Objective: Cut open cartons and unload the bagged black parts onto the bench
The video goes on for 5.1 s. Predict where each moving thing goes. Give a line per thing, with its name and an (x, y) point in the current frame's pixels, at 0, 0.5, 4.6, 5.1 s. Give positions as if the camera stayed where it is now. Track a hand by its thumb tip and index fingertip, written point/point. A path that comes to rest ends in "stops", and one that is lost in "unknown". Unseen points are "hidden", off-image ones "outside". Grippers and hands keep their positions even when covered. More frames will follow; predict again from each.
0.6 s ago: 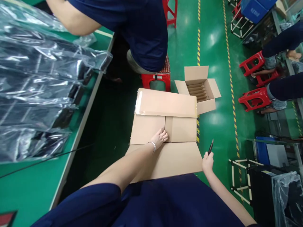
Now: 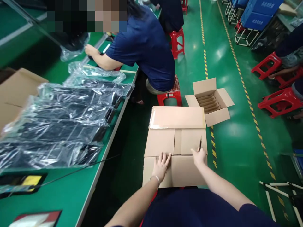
large cardboard carton: (176, 145) (175, 142) (170, 131) (170, 131)
black pen-shaped cutter: (200, 145) (185, 139) hidden (227, 167)
left hand: (165, 171)/(170, 156) (147, 162)/(160, 154) unknown
right hand: (195, 147)/(197, 151) (183, 146)/(185, 144) unknown

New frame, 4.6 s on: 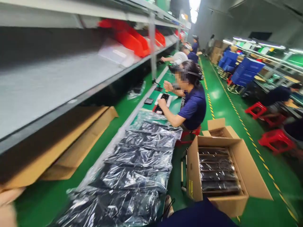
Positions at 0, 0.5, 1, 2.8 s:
large cardboard carton: (220, 173) (220, 173) (222, 167) (223, 168)
black pen-shaped cutter: hidden (288, 210) (261, 175) (264, 175)
bagged black part: (221, 188) (221, 188) (221, 182) (144, 176)

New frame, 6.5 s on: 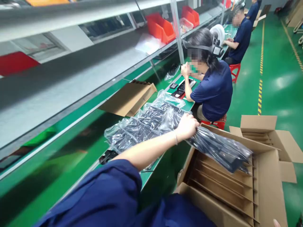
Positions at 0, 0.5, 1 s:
bagged black part: (208, 141) (178, 128) (155, 118)

